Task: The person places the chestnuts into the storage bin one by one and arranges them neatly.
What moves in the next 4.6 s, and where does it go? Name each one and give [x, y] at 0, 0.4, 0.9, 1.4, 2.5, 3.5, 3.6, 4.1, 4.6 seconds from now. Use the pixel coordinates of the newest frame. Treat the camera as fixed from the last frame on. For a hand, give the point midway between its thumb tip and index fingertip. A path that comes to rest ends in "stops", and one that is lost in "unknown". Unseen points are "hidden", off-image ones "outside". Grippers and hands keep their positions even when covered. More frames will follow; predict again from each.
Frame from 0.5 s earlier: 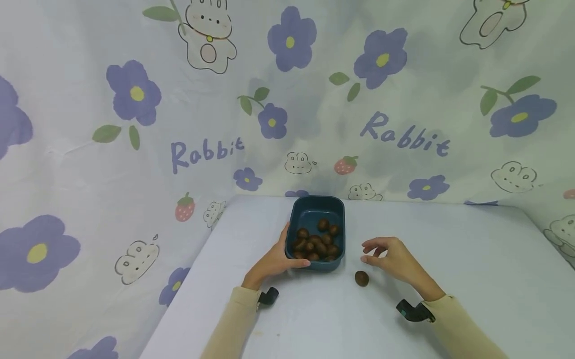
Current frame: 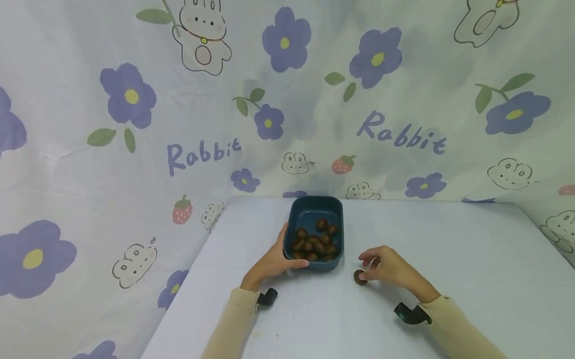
round brown chestnut: [360, 277] [361, 276] [360, 276] [360, 272] [356, 249] [336, 222] [333, 220] [322, 216] [315, 215]
right hand: [351, 272] [350, 279] [350, 280] [351, 276] [348, 253] [329, 223] [326, 222] [313, 217] [306, 217]

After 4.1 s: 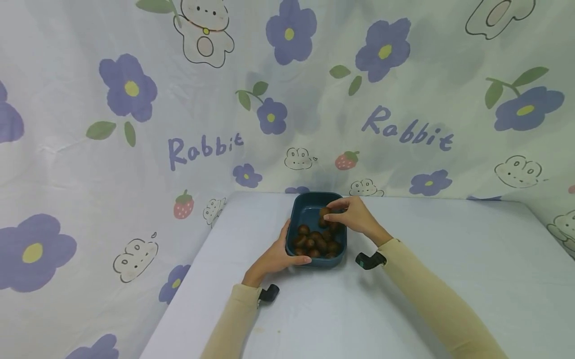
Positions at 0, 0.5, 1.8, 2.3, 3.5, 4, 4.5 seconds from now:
round brown chestnut: [325, 213] [318, 213] [318, 225] stops
right hand: [316, 214] [309, 214] [307, 227] stops

